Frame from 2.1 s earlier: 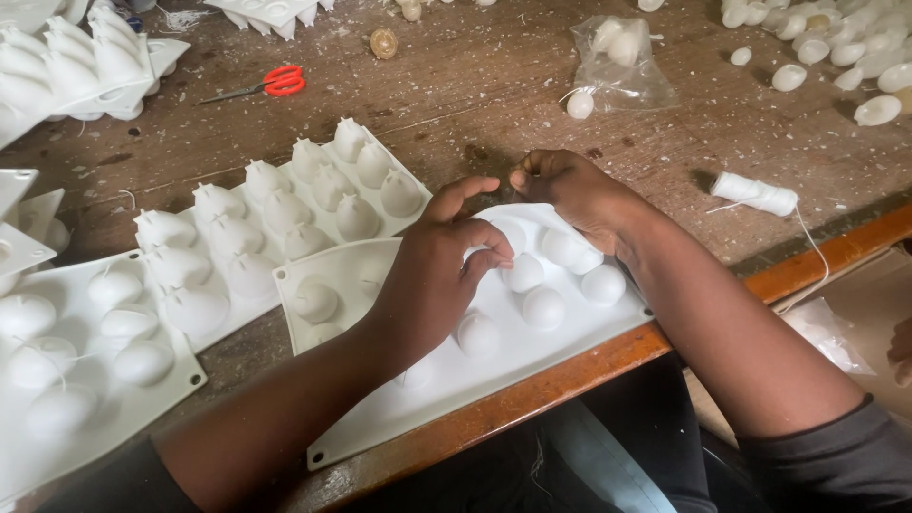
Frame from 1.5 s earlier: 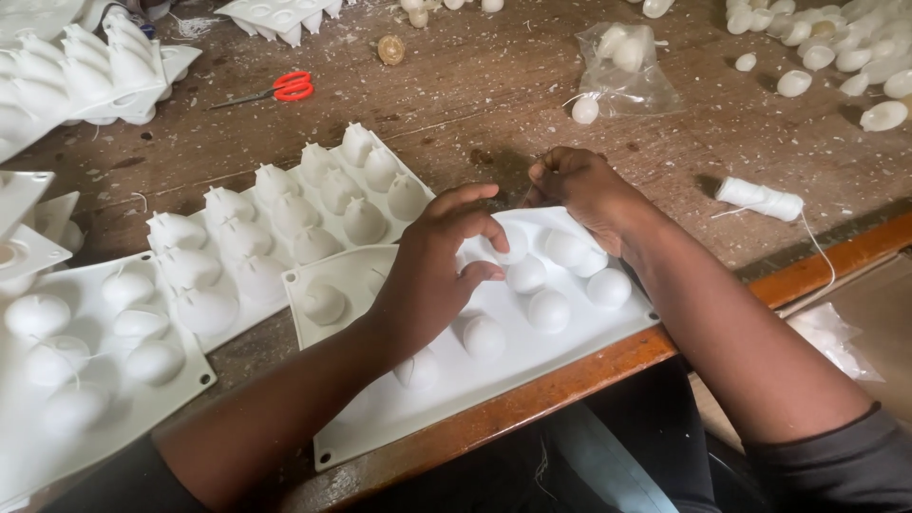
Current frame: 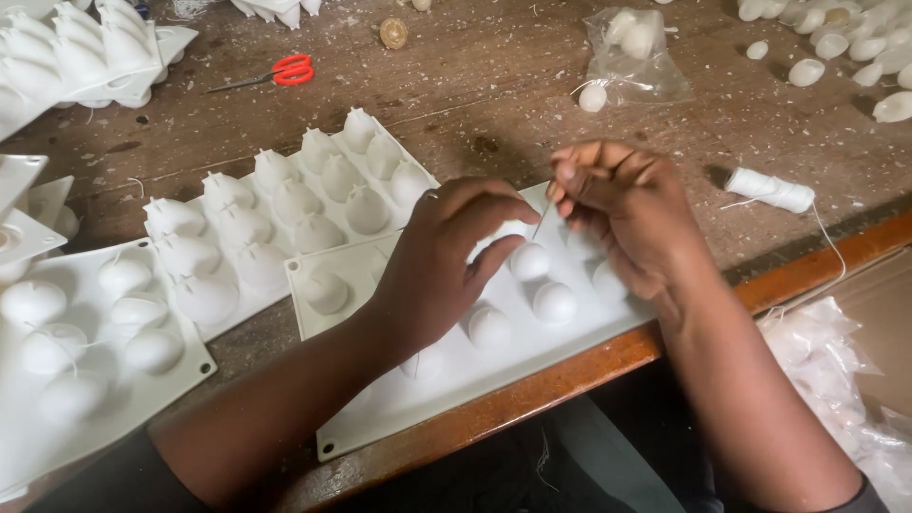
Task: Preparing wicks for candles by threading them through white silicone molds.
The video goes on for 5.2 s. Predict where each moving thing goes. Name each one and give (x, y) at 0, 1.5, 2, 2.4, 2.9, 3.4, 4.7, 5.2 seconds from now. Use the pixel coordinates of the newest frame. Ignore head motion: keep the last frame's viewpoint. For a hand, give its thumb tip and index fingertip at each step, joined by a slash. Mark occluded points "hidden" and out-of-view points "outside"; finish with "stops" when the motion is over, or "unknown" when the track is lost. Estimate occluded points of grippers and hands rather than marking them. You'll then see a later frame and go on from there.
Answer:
thin metal needle: (542, 221) (579, 271) (559, 253) (554, 256) (547, 244) hidden (539, 362) (540, 362)
short white wick: hidden (593, 282) (576, 279) (573, 281) (537, 301) (532, 264) (548, 330) (549, 331)
left hand: (522, 248)/(528, 217) (574, 295)/(564, 283) (559, 285)/(551, 280) (551, 287)/(543, 279) (548, 271)/(536, 228) (542, 258)/(533, 241) (535, 339)/(554, 325) (534, 339)/(554, 327)
right hand: (575, 160)/(567, 162) (619, 289)/(622, 275) (600, 288)/(602, 276) (607, 291)/(605, 281) (558, 291)/(556, 281) (587, 273)/(583, 266) (572, 307)/(563, 299) (573, 308)/(564, 302)

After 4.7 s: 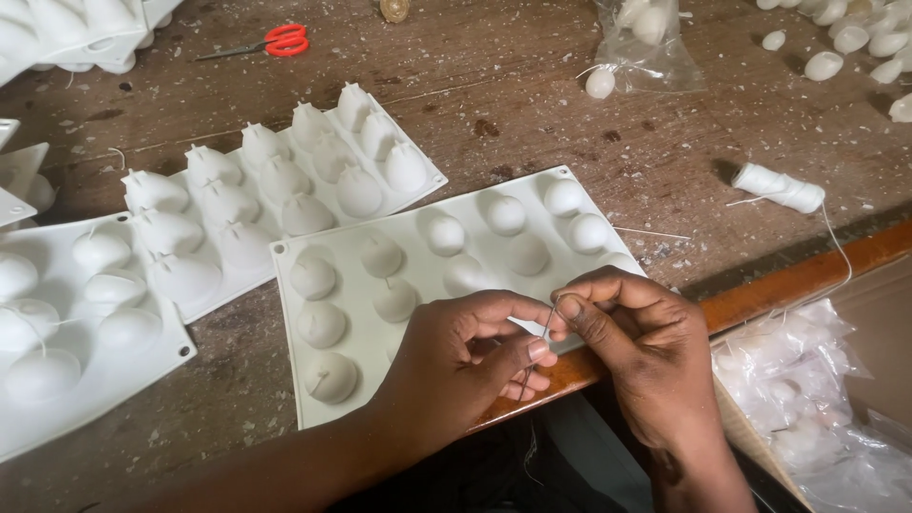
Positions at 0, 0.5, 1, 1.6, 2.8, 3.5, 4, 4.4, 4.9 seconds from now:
thin metal needle: (533, 363) (534, 363) (537, 362) (537, 361) (541, 360) (539, 358) (572, 333) (602, 309) (608, 352)
short white wick: (544, 331) (545, 332) (547, 333) (548, 332) (530, 339) (529, 333) (491, 296) (463, 268) (473, 264)
left hand: (530, 340)/(550, 325) (529, 340)/(550, 328) (534, 341)/(554, 329) (538, 341)/(556, 330) (541, 345)/(559, 334) (550, 347)/(550, 337) (524, 284)/(521, 271) (522, 300)/(519, 312) (524, 298)/(526, 307)
right hand: (570, 308)/(561, 299) (571, 309)/(563, 302) (577, 307)/(565, 305) (579, 307)/(567, 307) (580, 310)/(567, 314) (567, 313)/(559, 316) (552, 310)/(554, 297) (548, 308)/(546, 289) (543, 311)/(544, 290)

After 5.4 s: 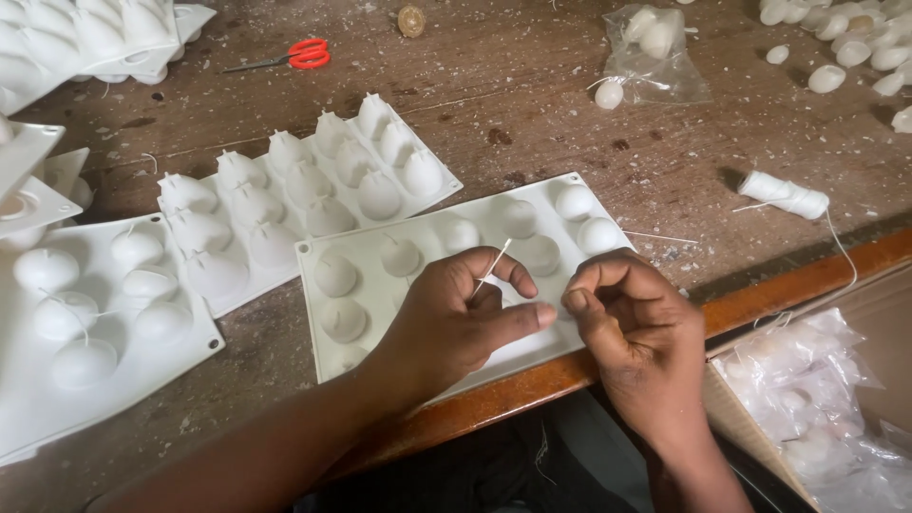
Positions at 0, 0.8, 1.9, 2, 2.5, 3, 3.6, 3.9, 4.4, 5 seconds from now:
thin metal needle: hidden hidden (507, 341) (506, 341) (508, 341) (531, 339) (519, 342) (561, 326) (643, 177) (611, 171)
short white wick: (493, 266) (547, 293) (549, 292) (549, 292) (550, 284) (549, 295) (524, 287) (591, 263) (670, 142) (624, 137)
left hand: (543, 316)/(528, 302) (536, 299)/(545, 294) (534, 301)/(546, 298) (535, 300)/(544, 298) (533, 301)/(544, 302) (535, 296)/(542, 263) (502, 295)/(516, 276) (527, 285)/(527, 269) (537, 187)/(571, 168) (581, 228)/(581, 194)
right hand: (584, 303)/(576, 298) (565, 289)/(557, 282) (564, 288)/(554, 278) (566, 288)/(554, 281) (564, 289)/(556, 287) (556, 299)/(551, 300) (534, 307)/(524, 303) (597, 284)/(584, 286) (673, 146)/(668, 154) (632, 140)/(632, 149)

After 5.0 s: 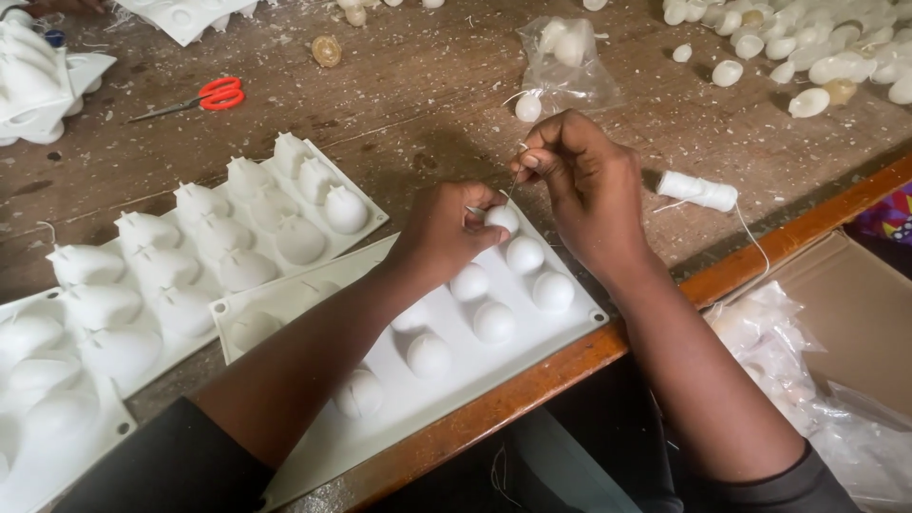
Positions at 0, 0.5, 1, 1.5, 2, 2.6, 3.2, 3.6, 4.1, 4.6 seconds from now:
thin metal needle: (514, 180) (516, 183) (503, 204) (506, 199) (530, 243) (530, 264) hidden hidden hidden (528, 200)
short white wick: (522, 147) (526, 146) (505, 181) (518, 176) (538, 249) (535, 267) hidden hidden hidden hidden
left hand: (505, 236)/(502, 202) (507, 233)/(504, 199) (509, 230)/(508, 210) (517, 237)/(472, 193) (505, 251)/(486, 177) (500, 242)/(506, 211) (495, 271)/(503, 233) (490, 265)/(493, 227) (505, 284)/(501, 220) (508, 278)/(508, 221)
right hand: (529, 149)/(530, 158) (531, 147)/(534, 157) (517, 178)/(521, 184) (524, 179)/(523, 180) (549, 252)/(560, 257) (544, 278)/(547, 271) (557, 185)/(546, 196) (509, 197)/(509, 211) (526, 173)/(522, 179) (534, 154)/(526, 167)

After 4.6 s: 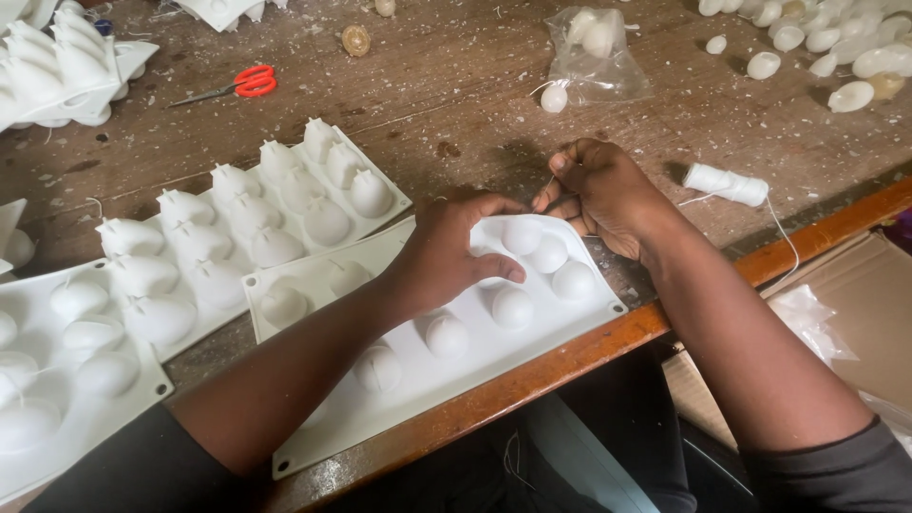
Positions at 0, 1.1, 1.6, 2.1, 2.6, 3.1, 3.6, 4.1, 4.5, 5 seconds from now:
white silicone mold with round cavities: (435, 319) (427, 301) (427, 301) (427, 301) (427, 301) (427, 301) (432, 305) (426, 304) (371, 177) (369, 218)
thin metal needle: (549, 200) (577, 172) (574, 175) (567, 184) (523, 287) hidden hidden hidden hidden hidden
short white wick: hidden (615, 104) (606, 110) (603, 115) (532, 198) hidden hidden hidden hidden hidden
right hand: (557, 152)/(547, 166) (596, 120)/(596, 132) (593, 122)/(591, 136) (588, 131)/(585, 144) (531, 216)/(517, 229) (563, 242)/(552, 238) (563, 300)/(590, 271) (581, 275)/(589, 249) (528, 167)/(539, 143) (656, 233)/(661, 223)

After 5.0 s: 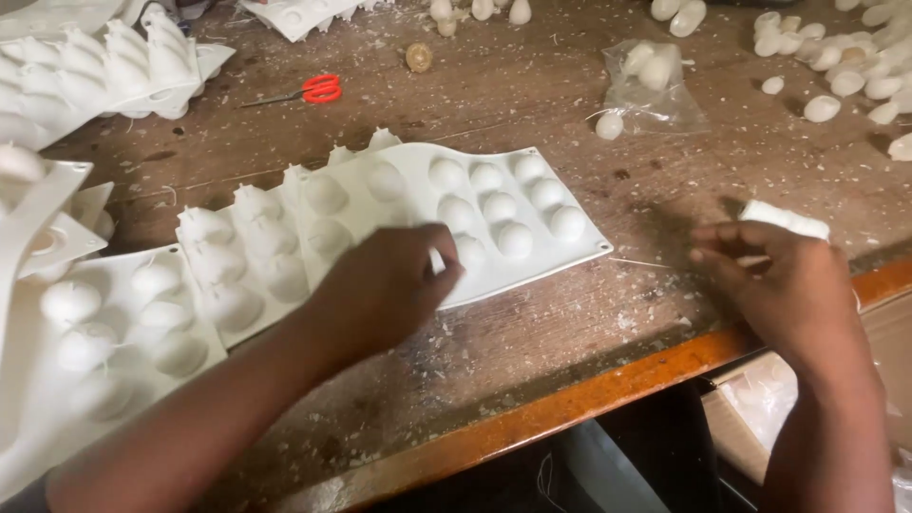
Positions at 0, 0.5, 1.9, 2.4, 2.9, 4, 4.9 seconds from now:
spool of white wick thread: (785, 221) (785, 221) (653, 268) (645, 270) (651, 273) (645, 261) (644, 258)
left hand: (456, 266)/(443, 280) (595, 381)/(569, 376) (552, 283)/(548, 296) (502, 247)/(510, 267) (498, 274)/(478, 280) (517, 329)/(503, 327) (533, 316)/(529, 310)
right hand: (702, 261)/(707, 252) (835, 281)/(862, 281) (570, 305)/(554, 295) (612, 343)/(598, 348) (729, 253)/(712, 260) (683, 287)/(664, 271) (580, 291)/(563, 289)

